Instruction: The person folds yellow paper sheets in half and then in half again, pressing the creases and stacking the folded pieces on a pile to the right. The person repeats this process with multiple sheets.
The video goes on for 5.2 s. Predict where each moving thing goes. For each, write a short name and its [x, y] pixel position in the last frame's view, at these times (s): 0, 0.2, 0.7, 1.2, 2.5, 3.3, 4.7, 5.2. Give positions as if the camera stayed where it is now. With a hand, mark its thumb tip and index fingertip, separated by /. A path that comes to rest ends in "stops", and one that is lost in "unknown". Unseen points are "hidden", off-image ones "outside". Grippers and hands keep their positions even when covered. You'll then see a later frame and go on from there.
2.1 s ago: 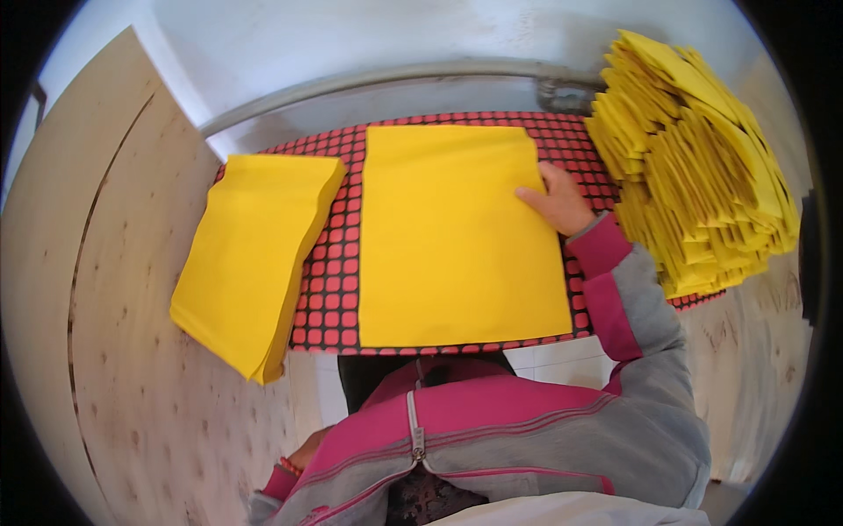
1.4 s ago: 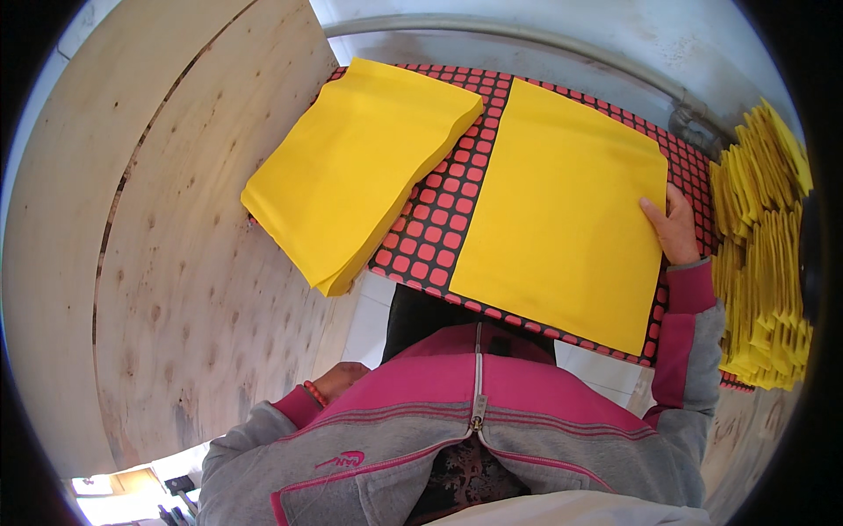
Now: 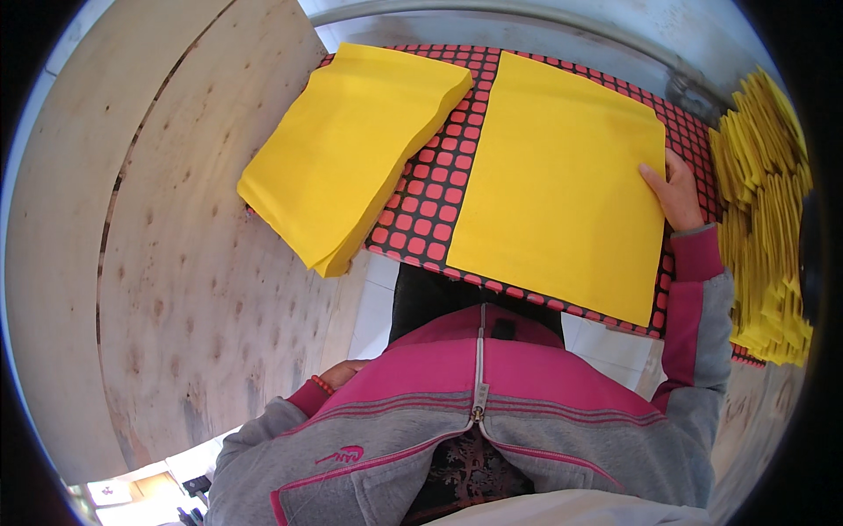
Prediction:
left hand: [377, 366]/[386, 362] [370, 366]/[382, 364] [378, 369]/[385, 368] [477, 279]/[490, 262] [552, 185]/[550, 134] [537, 189]/[539, 144] stops
right hand: [642, 165]/[638, 148] [640, 166]/[638, 149] [647, 172]/[646, 160] [638, 168]/[638, 160] [610, 120]/[621, 114] [628, 144]/[630, 155] [645, 141]/[634, 150] [633, 151]/[641, 147]

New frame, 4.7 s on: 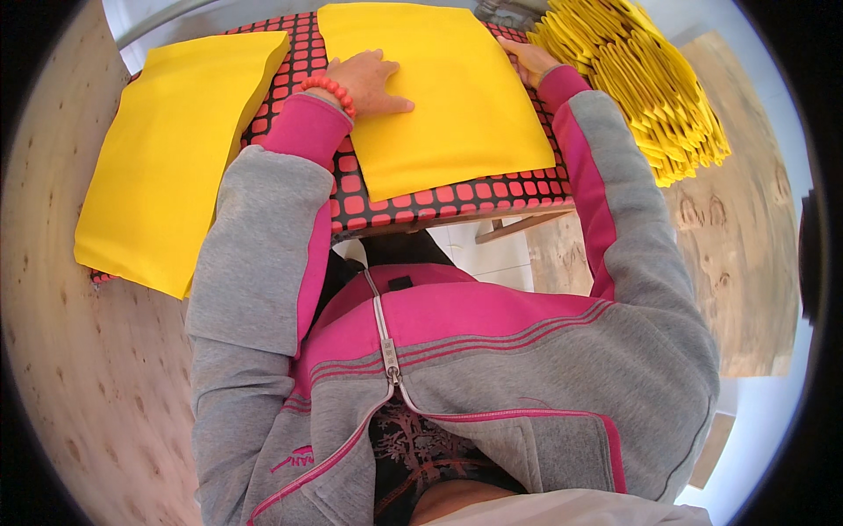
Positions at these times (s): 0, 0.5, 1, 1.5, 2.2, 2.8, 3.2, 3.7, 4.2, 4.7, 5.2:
yellow paper sheet: [431, 95] [441, 90] [438, 97] [442, 93] [439, 93] [439, 92] [439, 84] [443, 95] [419, 92] [432, 144] [500, 196]
left hand: [405, 106]/[389, 67] [405, 104]/[389, 66] [406, 104]/[388, 65] [404, 104]/[386, 66] [401, 101]/[384, 67] [400, 96]/[382, 64] [400, 80]/[380, 51] [397, 91]/[382, 62] [381, 83]/[376, 58] [512, 215]/[513, 180] [483, 243]/[476, 247]
right hand: [495, 37]/[484, 49] [488, 46]/[493, 43] [498, 66]/[500, 62] [498, 40]/[496, 50] [478, 42]/[490, 40] [473, 31]/[475, 39] [469, 30]/[477, 28] [473, 45]/[478, 46] [500, 56]/[492, 57] [526, 127]/[518, 117] [559, 253]/[547, 260]

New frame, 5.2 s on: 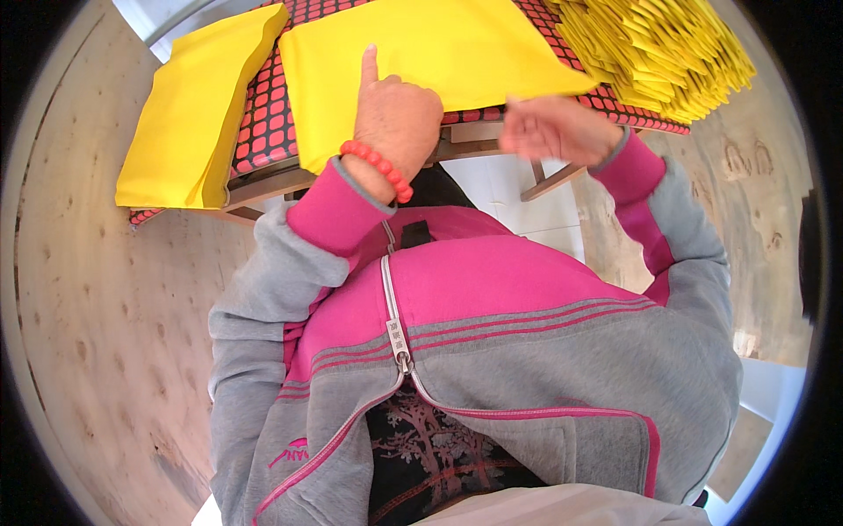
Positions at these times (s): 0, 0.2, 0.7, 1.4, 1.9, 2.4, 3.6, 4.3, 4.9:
yellow paper sheet: [421, 59] [436, 66] [417, 52] [413, 10] [424, 10] [418, 23] [406, 31] [382, 34] [395, 34]
left hand: [414, 107]/[414, 116] [411, 117]/[411, 122] [328, 126]/[343, 110] [297, 48]/[300, 52] [300, 39]/[299, 39] [293, 51]/[292, 56] [286, 77]/[281, 84] [401, 85]/[394, 42] [406, 97]/[406, 49]
right hand: [505, 106]/[499, 122] [488, 171]/[493, 144] [538, 97]/[513, 76] [520, 18]/[521, 20] [534, 10]/[529, 11] [522, 18]/[525, 19] [507, 22]/[515, 11] [508, 21]/[517, 9] [519, 22]/[524, 10]

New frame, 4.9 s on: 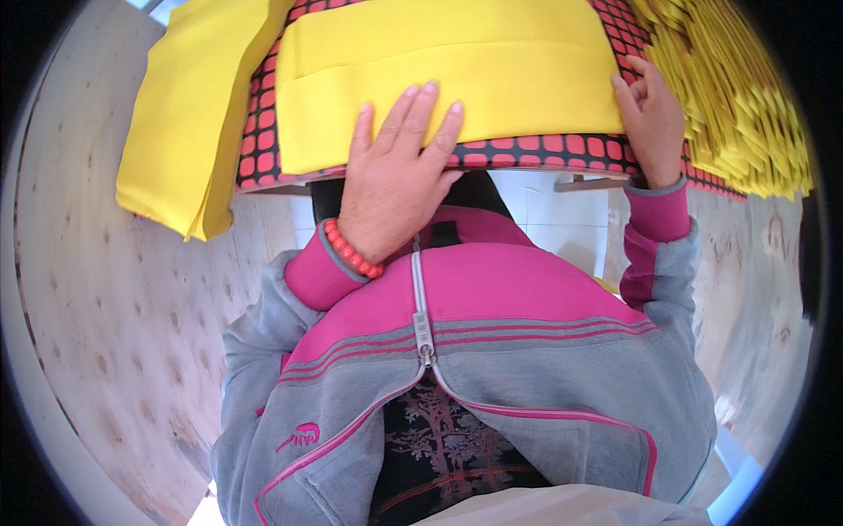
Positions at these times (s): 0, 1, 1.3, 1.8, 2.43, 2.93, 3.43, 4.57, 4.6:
yellow paper sheet: [448, 66] [491, 67] [479, 70] [446, 78] [470, 82] [502, 75] [495, 76] [529, 126] [526, 132]
left hand: [449, 173]/[461, 111] [405, 173]/[386, 100] [358, 161]/[319, 98] [452, 229]/[449, 148] [360, 187]/[328, 117] [461, 196]/[465, 120] [402, 157]/[420, 115] [474, 197]/[505, 191] [476, 205]/[502, 192]
right hand: [619, 82]/[628, 65] [532, 165]/[577, 107] [581, 161]/[632, 121] [471, 201]/[473, 126] [578, 182]/[619, 135] [536, 184]/[568, 124] [546, 159]/[569, 103] [479, 279]/[495, 249] [482, 292]/[499, 258]

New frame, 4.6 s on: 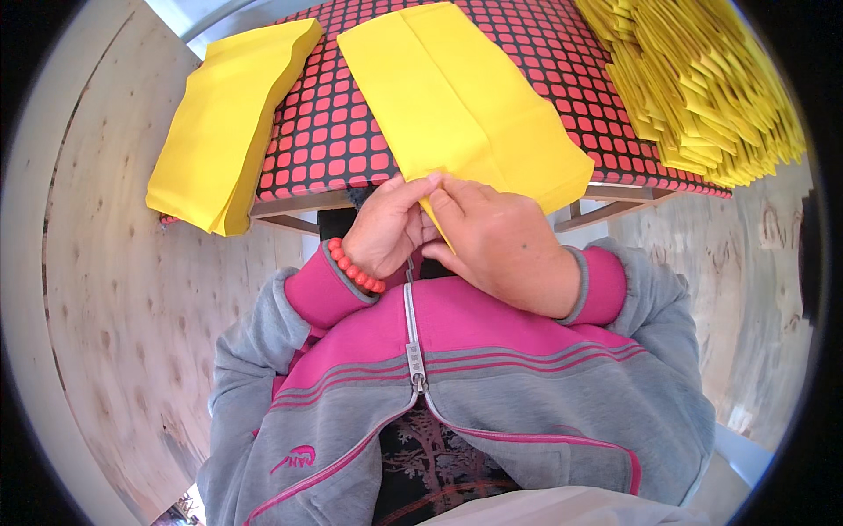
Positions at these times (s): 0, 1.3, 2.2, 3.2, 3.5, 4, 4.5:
yellow paper sheet: [457, 108] [445, 103] [426, 78] [438, 56] [429, 57] [420, 57] [448, 60]
left hand: [428, 169]/[453, 165] [389, 105]/[394, 83] [326, 129]/[331, 117] [325, 86]/[320, 87] [314, 85]/[308, 83] [368, 82]/[357, 47] [474, 87]/[453, 46]
right hand: [436, 237]/[444, 202] [431, 151]/[422, 134] [546, 107]/[535, 88] [550, 52]/[553, 43] [548, 49]/[552, 31] [543, 46]/[546, 26] [559, 50]/[564, 33]

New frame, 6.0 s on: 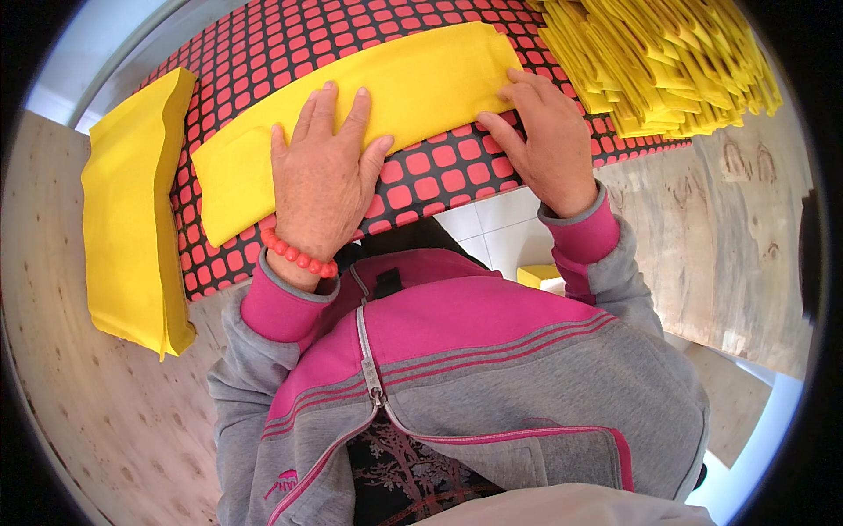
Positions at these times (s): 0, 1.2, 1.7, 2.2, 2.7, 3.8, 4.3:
yellow paper sheet: [362, 105] [330, 135] [288, 158] [300, 156] [309, 152] [311, 155] [348, 139]
left hand: [383, 142]/[360, 95] [357, 161]/[338, 120] [278, 247]/[253, 236] [331, 225]/[293, 176] [354, 204]/[327, 137] [320, 231]/[274, 169] [359, 149]/[328, 100]
right hand: [484, 117]/[508, 99] [470, 123]/[484, 96] [386, 144]/[391, 77] [388, 150]/[394, 83] [413, 163]/[416, 102] [325, 127]/[315, 86] [352, 118]/[344, 76]

